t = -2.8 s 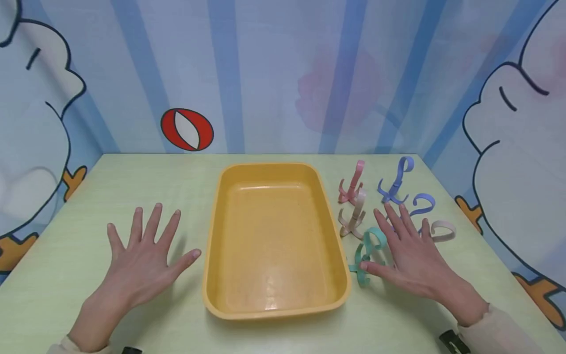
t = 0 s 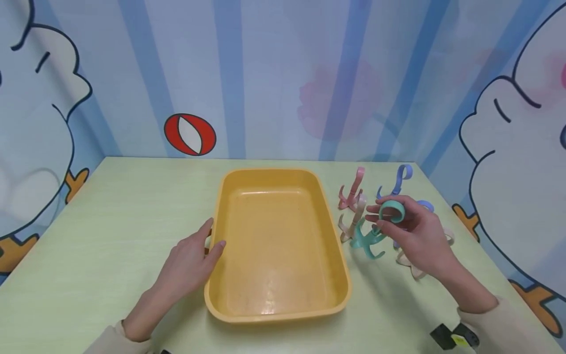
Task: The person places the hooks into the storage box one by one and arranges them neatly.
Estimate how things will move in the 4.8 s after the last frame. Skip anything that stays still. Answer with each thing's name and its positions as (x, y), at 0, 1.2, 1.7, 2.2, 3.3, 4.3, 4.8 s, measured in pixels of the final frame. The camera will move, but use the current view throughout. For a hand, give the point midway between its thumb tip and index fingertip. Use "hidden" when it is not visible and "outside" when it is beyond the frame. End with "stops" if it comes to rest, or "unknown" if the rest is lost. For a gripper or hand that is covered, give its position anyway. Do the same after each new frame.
teal plastic hook: (373, 232) (317, 199) (291, 193) (273, 191) (262, 190) (251, 192) (244, 191)
right hand: (367, 211) (311, 177) (285, 173) (268, 171) (256, 172) (242, 175) (236, 174)

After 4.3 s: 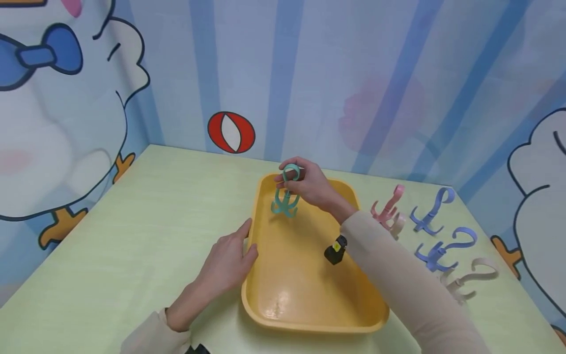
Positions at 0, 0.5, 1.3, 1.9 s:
teal plastic hook: (287, 195) (280, 193) stops
right hand: (280, 177) (274, 175) (269, 176) (269, 175)

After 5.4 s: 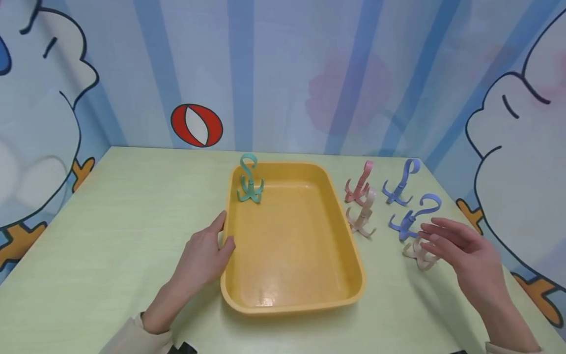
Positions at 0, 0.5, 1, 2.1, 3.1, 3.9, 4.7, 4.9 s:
beige plastic hook: (423, 252) (423, 252) (423, 252) (433, 243) (421, 234) (405, 228) (369, 212) (357, 205)
right hand: (417, 224) (442, 230) (452, 230) (421, 223) (414, 212) (394, 207) (363, 188) (351, 181)

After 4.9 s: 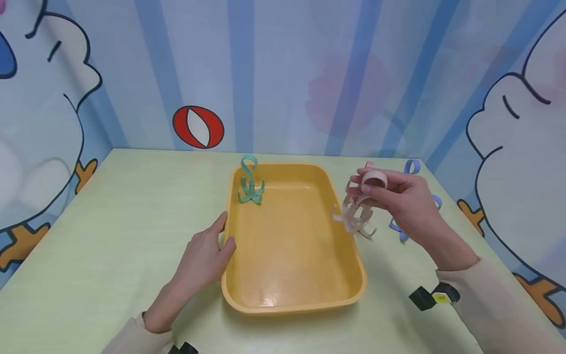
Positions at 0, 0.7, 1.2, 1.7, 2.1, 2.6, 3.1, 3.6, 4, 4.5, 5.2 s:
beige plastic hook: (357, 205) (329, 185) (314, 183) (307, 182) (303, 182) (301, 182) stops
right hand: (351, 182) (324, 164) (310, 161) (304, 160) (299, 161) (297, 161) (295, 160) (294, 160) (295, 161) (294, 161) (296, 157)

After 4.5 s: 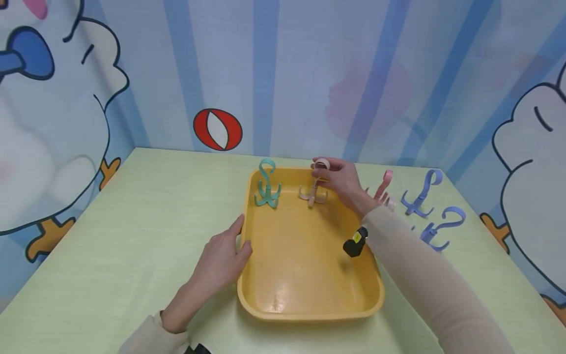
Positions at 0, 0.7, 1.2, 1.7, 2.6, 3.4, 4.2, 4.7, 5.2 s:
right hand: (311, 166) (313, 162) (324, 152) (347, 154) (372, 172) (377, 188) (374, 195) stops

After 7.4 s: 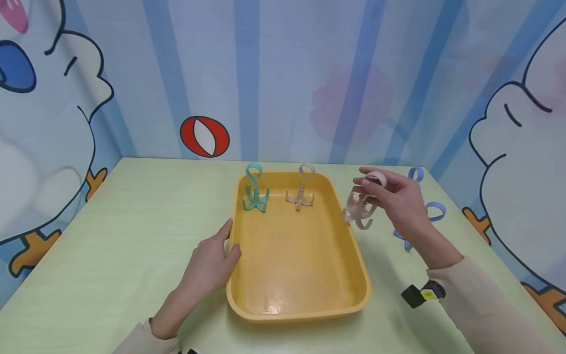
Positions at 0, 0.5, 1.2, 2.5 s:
beige plastic hook: (362, 203) (346, 204) (331, 207) (315, 209)
right hand: (352, 177) (337, 179) (323, 183) (307, 186)

